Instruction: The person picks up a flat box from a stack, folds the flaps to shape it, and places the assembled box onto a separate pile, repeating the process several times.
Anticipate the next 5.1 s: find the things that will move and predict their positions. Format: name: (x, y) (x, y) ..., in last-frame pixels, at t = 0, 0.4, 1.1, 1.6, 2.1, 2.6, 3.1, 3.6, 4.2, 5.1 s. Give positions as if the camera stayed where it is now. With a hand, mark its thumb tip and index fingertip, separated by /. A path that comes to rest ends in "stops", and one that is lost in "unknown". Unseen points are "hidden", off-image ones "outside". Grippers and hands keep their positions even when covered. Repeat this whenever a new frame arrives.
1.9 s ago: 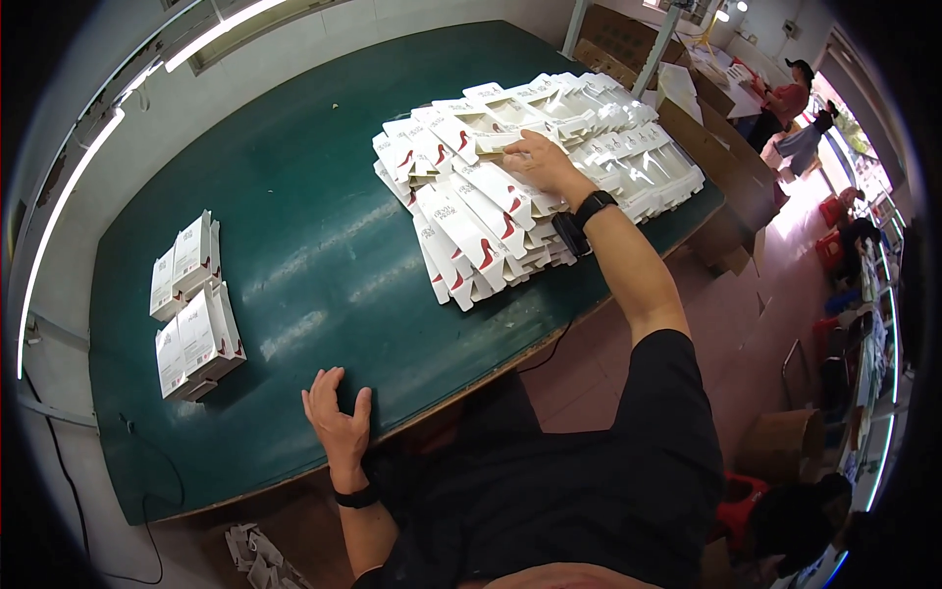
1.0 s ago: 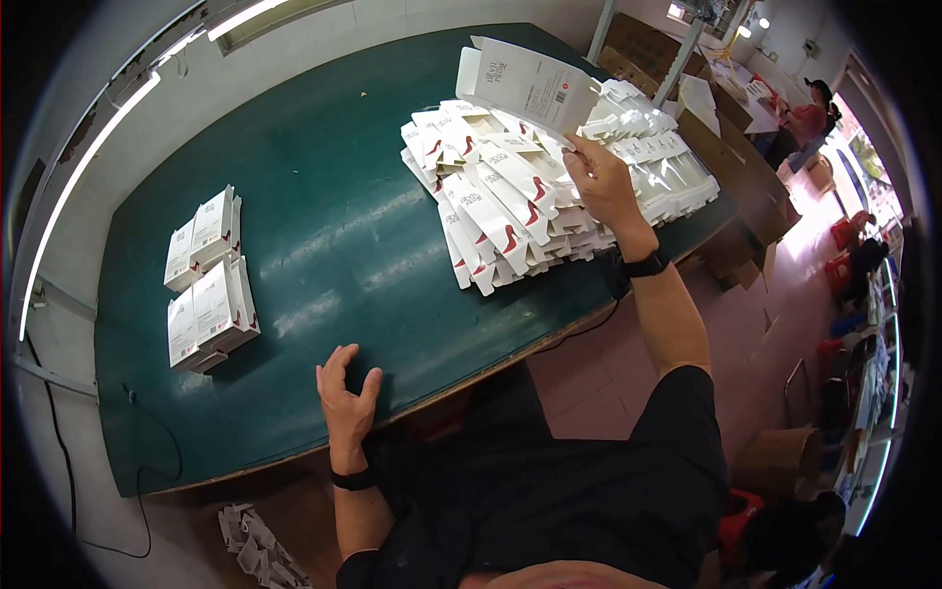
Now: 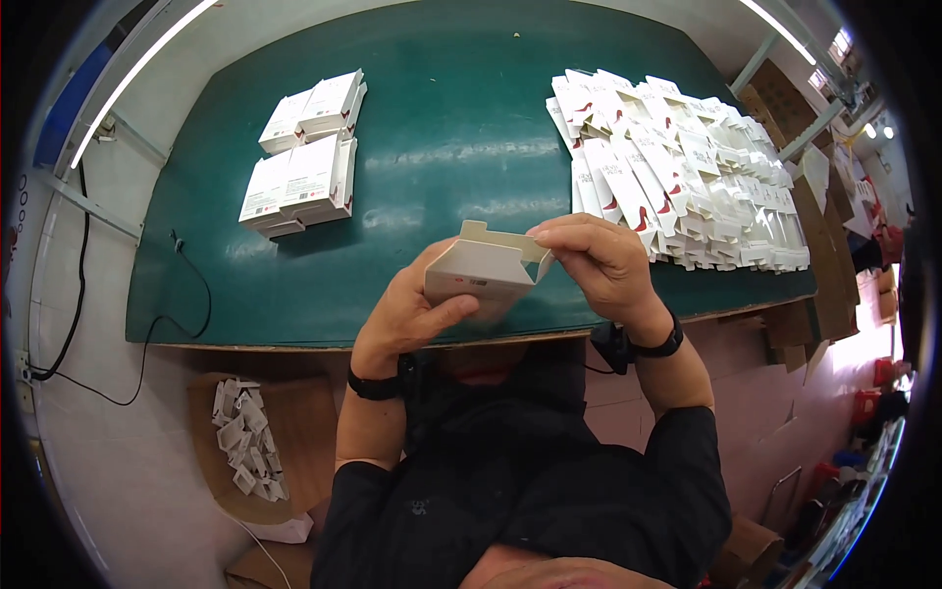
white carton with red shoe print: (483, 274) (465, 268) (479, 270) (477, 279) (478, 281) (476, 284) (477, 286) (479, 288) (480, 293) (473, 299)
left hand: (474, 300)/(467, 242) (465, 284)/(448, 233) (449, 283)/(405, 224) (451, 296)/(424, 236) (456, 301)/(420, 248) (459, 302)/(417, 259) (456, 310)/(413, 269) (452, 315)/(440, 263) (446, 316)/(466, 286) (444, 312)/(441, 282)
right hand: (559, 246)/(542, 236) (520, 278)/(526, 214) (493, 293)/(508, 224) (503, 292)/(514, 218) (509, 271)/(518, 231) (510, 277)/(524, 239) (511, 288)/(529, 243) (508, 291)/(521, 239) (510, 298)/(524, 243) (497, 293)/(498, 274)

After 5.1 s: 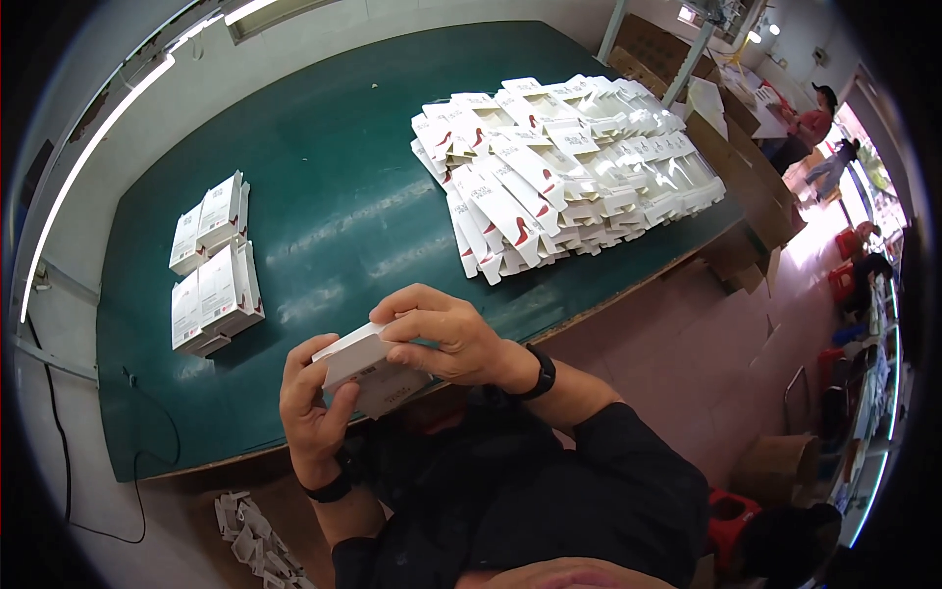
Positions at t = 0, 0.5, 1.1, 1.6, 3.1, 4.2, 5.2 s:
white carton with red shoe print: (374, 368) (379, 373) (382, 377) (383, 379) (400, 379) (376, 358) (389, 369)
left hand: (355, 387)/(343, 361) (353, 382)/(341, 357) (337, 374)/(328, 349) (339, 374)/(323, 342) (390, 379)/(370, 355) (360, 364)/(330, 337) (259, 356)/(233, 336)
right hand: (390, 358)/(385, 340) (388, 356)/(380, 337) (382, 354)/(372, 325) (383, 360)/(373, 326) (401, 360)/(404, 337) (406, 371)/(395, 298) (407, 351)/(403, 327)

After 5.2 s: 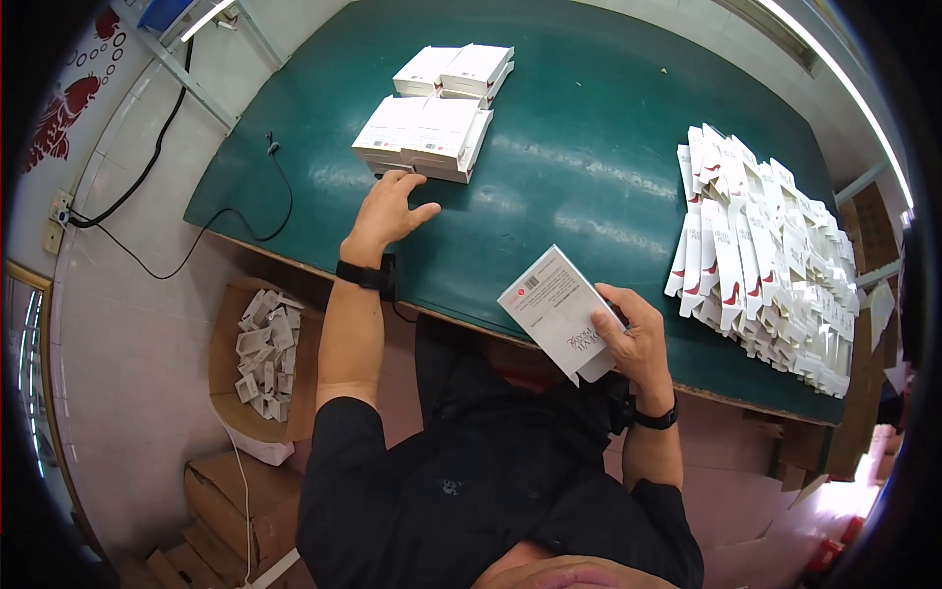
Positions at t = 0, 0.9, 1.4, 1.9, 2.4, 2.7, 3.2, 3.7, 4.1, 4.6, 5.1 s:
white carton with red shoe print: (561, 314) (563, 316) (567, 315) (564, 310) (551, 260) (472, 91) (424, 55) (428, 55) stops
left hand: (433, 210)/(419, 175) (455, 210)/(443, 179) (495, 253)/(509, 201) (512, 311)/(572, 275) (486, 271)/(530, 219) (440, 139)/(430, 87) (431, 74)/(392, 64) (434, 74)/(395, 67) (436, 75)/(397, 65) (439, 74)/(399, 62) (559, 112)/(545, 71)
right hand: (592, 312)/(598, 290) (592, 314)/(598, 293) (596, 313)/(602, 293) (591, 310)/(594, 289) (612, 299)/(622, 274) (599, 314)/(613, 285) (600, 316)/(611, 291) (600, 318)/(610, 294) unknown

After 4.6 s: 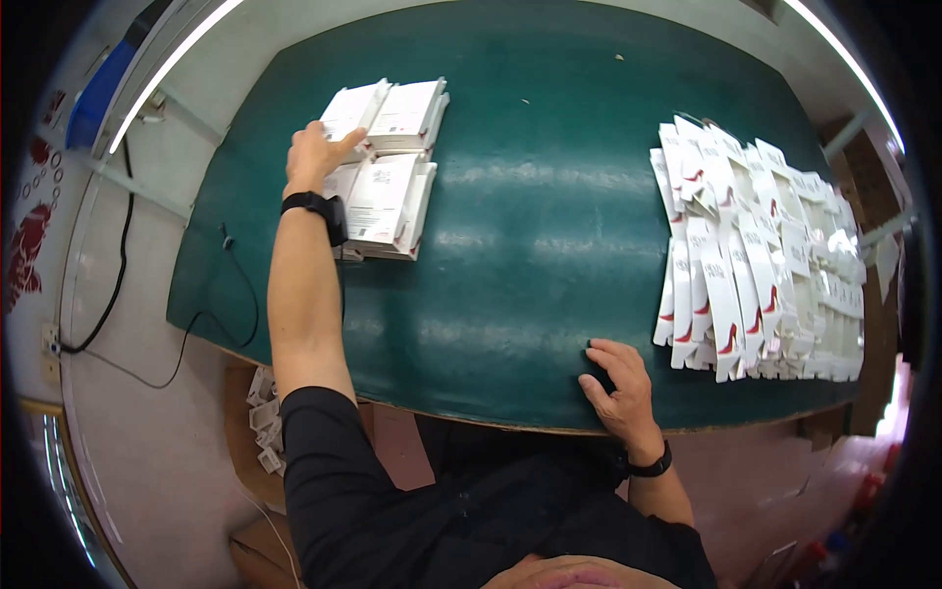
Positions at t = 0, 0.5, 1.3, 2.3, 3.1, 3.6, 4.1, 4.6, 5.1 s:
white carton with red shoe print: hidden hidden hidden (774, 270) (769, 264) (798, 277) (613, 385) (552, 368) (560, 360)
left hand: (360, 135)/(318, 130) (492, 172)/(466, 117) (335, 163)/(329, 158) (502, 337)/(511, 299) (523, 383)/(524, 353) (519, 381)/(520, 352) (562, 401)/(572, 356) (515, 379)/(526, 347) (535, 386)/(522, 316)
right hand: (583, 378)/(591, 354) (578, 375)/(588, 352) (583, 376)/(589, 355) (590, 381)/(596, 362) (778, 320)/(782, 292) (817, 326)/(821, 312) (685, 384)/(672, 370) (653, 391)/(650, 340) (564, 397)/(600, 317)

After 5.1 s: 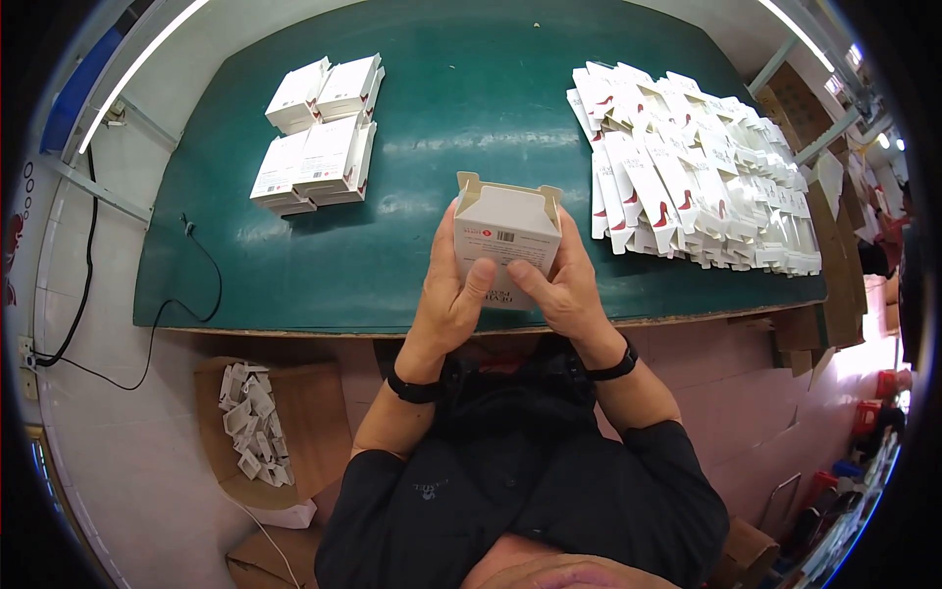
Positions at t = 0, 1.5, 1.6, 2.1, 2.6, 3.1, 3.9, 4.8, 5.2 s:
white carton with red shoe print: (505, 243) (503, 276) (503, 276) (505, 280) (499, 280) (498, 282) (488, 288) (491, 296) (504, 292)
left hand: (483, 257)/(465, 207) (483, 299)/(450, 236) (483, 295)/(446, 236) (482, 295)/(442, 238) (476, 299)/(452, 233) (471, 302)/(472, 241) (462, 306)/(472, 274) (454, 282)/(455, 252) (478, 281)/(472, 240)
right hand: (512, 263)/(534, 198) (530, 270)/(545, 232) (532, 269)/(547, 232) (535, 273)/(559, 231) (533, 277)/(557, 234) (530, 281)/(543, 217) (519, 281)/(522, 256) (519, 276)/(518, 250) (531, 274)/(532, 238)

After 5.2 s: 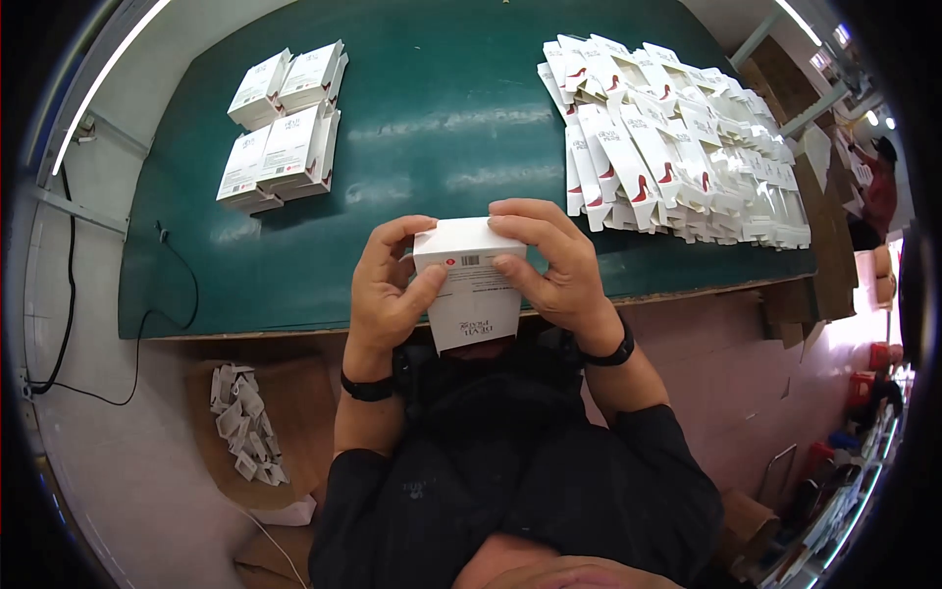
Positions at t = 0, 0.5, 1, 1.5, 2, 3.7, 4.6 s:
white carton with red shoe print: (471, 280) (470, 286) (474, 288) (462, 272) (460, 251) (304, 57) (303, 62)
left hand: (443, 270)/(434, 227) (459, 277)/(448, 242) (466, 286)/(451, 256) (448, 268)/(429, 228) (427, 271)/(390, 213) (319, 76)/(283, 73) (319, 72)/(280, 74)
right hand: (497, 260)/(496, 221) (490, 268)/(493, 240) (492, 275)/(498, 246) (488, 280)/(498, 202) (497, 259)/(499, 216) (506, 278)/(509, 254) (506, 278)/(509, 255)

